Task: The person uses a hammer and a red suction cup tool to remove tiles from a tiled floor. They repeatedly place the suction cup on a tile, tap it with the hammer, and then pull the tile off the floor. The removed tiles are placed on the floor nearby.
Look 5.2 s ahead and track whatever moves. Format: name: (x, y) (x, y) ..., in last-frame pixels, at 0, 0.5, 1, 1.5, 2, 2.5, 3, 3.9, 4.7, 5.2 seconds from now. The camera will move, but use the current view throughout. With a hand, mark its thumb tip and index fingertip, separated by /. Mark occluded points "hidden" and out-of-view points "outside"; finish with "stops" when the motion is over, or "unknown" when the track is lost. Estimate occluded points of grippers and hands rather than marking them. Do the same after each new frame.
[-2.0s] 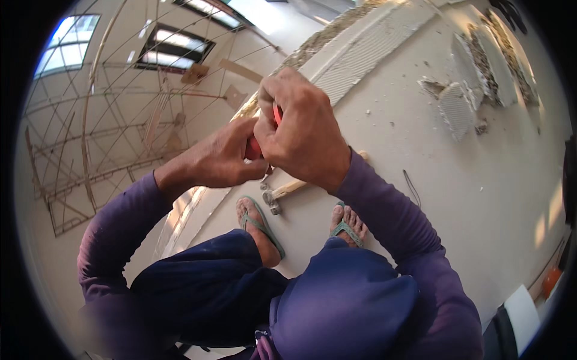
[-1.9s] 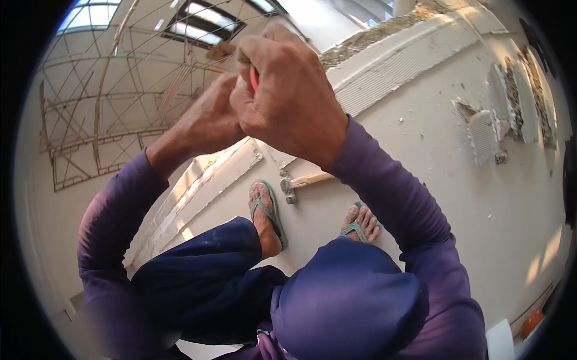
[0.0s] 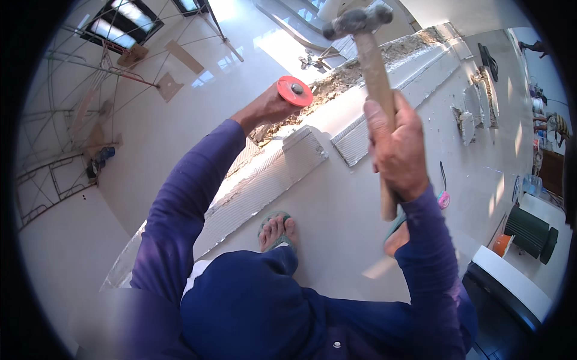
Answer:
chisel with red grip and round guard: (288, 96) (292, 95) (296, 94) (291, 97) (293, 97) (295, 94) (293, 95) (298, 96) (302, 94) (302, 95)
ball-peen hammer with wooden handle: (379, 88) (454, 84) (473, 100) (475, 112) (474, 102) (480, 105) (480, 93) (416, 106) (374, 111) (375, 109)
left hand: (306, 102)/(302, 102) (308, 103)/(306, 99) (308, 103)/(304, 104) (307, 105)/(302, 108) (307, 107)/(303, 108) (308, 107)/(302, 109) (307, 108)/(301, 108) (311, 108)/(304, 109) stops
right hand: (377, 98)/(380, 109) (433, 88)/(419, 94) (451, 80)/(436, 90) (469, 83)/(455, 90) (476, 76)/(452, 79) (479, 76)/(464, 79) (487, 70)/(465, 66) (413, 85)/(405, 104) (394, 93)/(391, 104) (379, 98)/(378, 109)

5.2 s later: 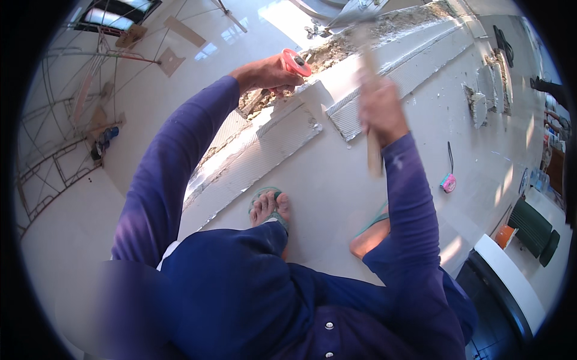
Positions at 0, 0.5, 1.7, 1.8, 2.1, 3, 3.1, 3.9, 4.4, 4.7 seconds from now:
ball-peen hammer with wooden handle: (371, 79) (380, 73) (396, 75) (425, 65) (368, 90) (360, 91) (384, 75) (365, 83) (349, 177) (339, 189)
right hand: (374, 67)/(373, 80) (395, 53)/(392, 65) (377, 75)/(381, 79) (403, 46)/(407, 55) (359, 98)/(363, 96) (351, 103)/(356, 101) (366, 85)/(367, 81) (346, 100)/(345, 93) (360, 194)/(358, 187) (352, 204)/(349, 195)

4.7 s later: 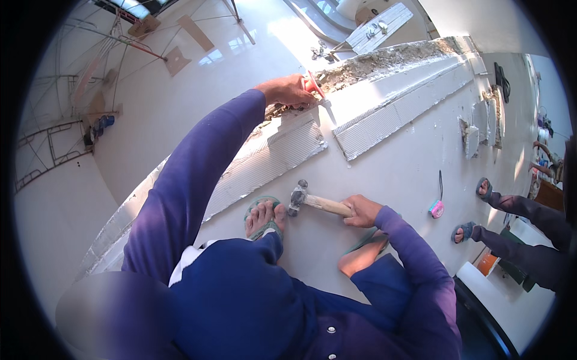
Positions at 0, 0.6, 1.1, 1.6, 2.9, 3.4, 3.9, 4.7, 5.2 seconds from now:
chisel with red grip and round guard: (310, 86) (313, 89) (295, 98) (294, 91) (299, 98) (336, 86) (447, 236) (376, 246) (380, 198)
broken ribbed tile piece: hidden hidden (242, 134) (242, 132) (228, 125) (233, 118) (356, 178) (396, 174) (406, 173)
left hand: (316, 103)/(316, 101) (320, 98)/(311, 95) (253, 107)/(237, 115) (253, 106)/(238, 114) (232, 91)/(229, 99) (238, 80)/(233, 91) (382, 169)/(364, 158) (411, 187)/(405, 171) (366, 194)/(365, 168)
right hand: (345, 222)/(343, 214) (308, 72)/(317, 70) (305, 81)/(310, 77) (304, 76)/(308, 77) (306, 82)/(314, 84) (348, 68)/(355, 70) (463, 226)/(471, 218) (387, 243)/(393, 238) (411, 195)/(423, 182)

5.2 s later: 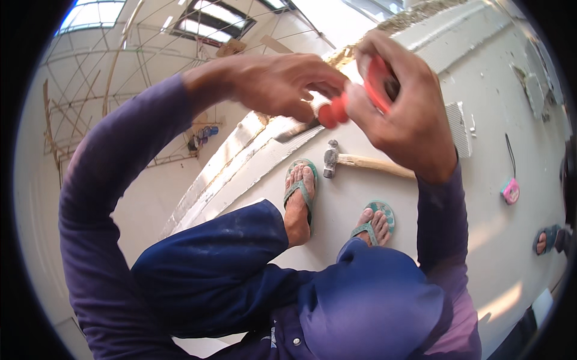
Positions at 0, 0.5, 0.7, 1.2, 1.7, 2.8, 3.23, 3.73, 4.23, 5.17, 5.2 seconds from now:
chisel with red grip and round guard: (335, 110) (252, 74) (249, 71) (255, 121) (249, 120) (248, 77) (247, 79) (255, 82) (262, 82) (258, 89) (257, 88)
ball-peen hammer with wooden handle: (370, 164) (370, 164) (370, 164) (370, 164) (370, 164) (374, 196) (230, 47) (232, 52) (235, 73) (242, 72) (243, 70)
left hand: (321, 110)/(339, 95) (273, 93)/(273, 70) (265, 80)/(264, 76) (258, 125)/(254, 128) (252, 125)/(249, 127) (255, 62)/(261, 69) (259, 65)/(262, 68) (266, 73)/(262, 71) (273, 75)/(271, 67) (271, 84)/(270, 80) (271, 83)/(269, 80)
right hand: (352, 89)/(361, 70) (235, 90)/(236, 53) (302, 96)/(305, 70) (305, 98)/(306, 88) (303, 99)/(301, 100) (358, 187)/(365, 176) (215, 60)/(216, 45) (227, 70)/(228, 56) (228, 71)/(225, 59) (243, 77)/(240, 67) (244, 77)/(241, 67)

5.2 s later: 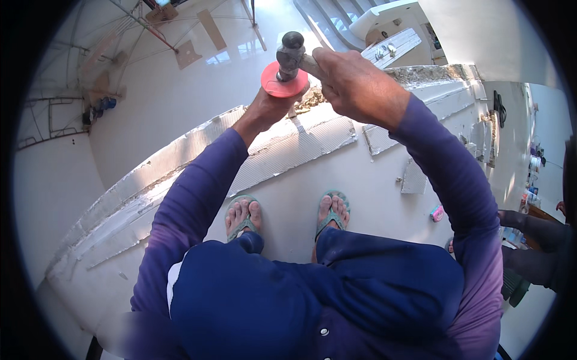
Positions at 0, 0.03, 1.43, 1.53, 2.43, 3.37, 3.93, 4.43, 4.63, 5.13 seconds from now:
chisel with red grip and round guard: (284, 85) (285, 85) (282, 82) (282, 82) (278, 93) (266, 81) (286, 75) (289, 86) (284, 82) (283, 102)
ball-peen hammer with wooden handle: (329, 75) (331, 74) (337, 69) (329, 54) (370, 134) (374, 196) (344, 55) (348, 68) (378, 22) (385, 176)
left hand: (306, 89)/(304, 84) (307, 89)/(306, 84) (309, 83)/(302, 89) (308, 84)/(302, 87) (301, 93)/(296, 97) (292, 77)/(283, 90) (309, 79)/(304, 83) (310, 82)/(307, 86) (304, 86)/(302, 89) (304, 97)/(295, 107)
right hand: (324, 79)/(328, 67) (325, 81)/(330, 69) (330, 70)/(323, 61) (324, 60)/(318, 54) (343, 137)/(356, 128) (364, 194)/(369, 196) (344, 56)/(345, 54) (336, 73)/(353, 71) (336, 35)/(342, 32) (369, 185)/(376, 185)

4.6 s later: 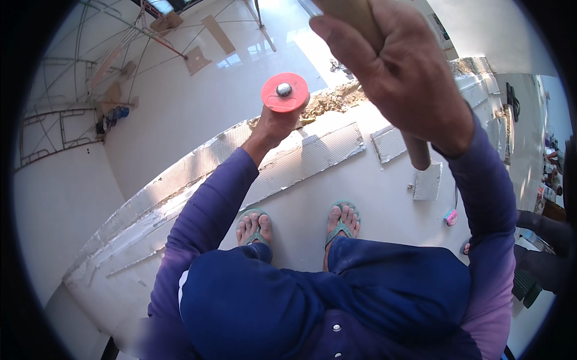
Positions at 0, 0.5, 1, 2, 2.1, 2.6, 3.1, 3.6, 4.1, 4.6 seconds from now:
chisel with red grip and round guard: (285, 96) (285, 117) (274, 130) (283, 173) (273, 176) (251, 182) (244, 175) (250, 146) (280, 110) (301, 97)
ball-peen hammer with wooden handle: (368, 31) (393, 189) (382, 213) (382, 207) (382, 207) (382, 207) (382, 207) (382, 207) (382, 207) (396, 196)
handful of mortar chunks: hidden hidden hidden hidden hidden (287, 124) (287, 124) (318, 110) hidden hidden
left hand: (305, 99)/(304, 102) (306, 110)/(298, 120) (299, 116)/(292, 131) (312, 154)/(302, 161) (305, 154)/(295, 162) (279, 156)/(275, 167) (271, 146)/(270, 163) (282, 121)/(282, 140) (309, 104)/(305, 118) (321, 102)/(318, 104)
right hand: (320, 55)/(330, 47) (376, 198)/(384, 197) (371, 215)/(377, 218) (287, 129)/(279, 125) (285, 127)/(278, 124) (292, 124)/(284, 124) (294, 120)/(288, 123) (327, 116)/(323, 117) (394, 208)/(400, 198) (391, 200)/(392, 196)

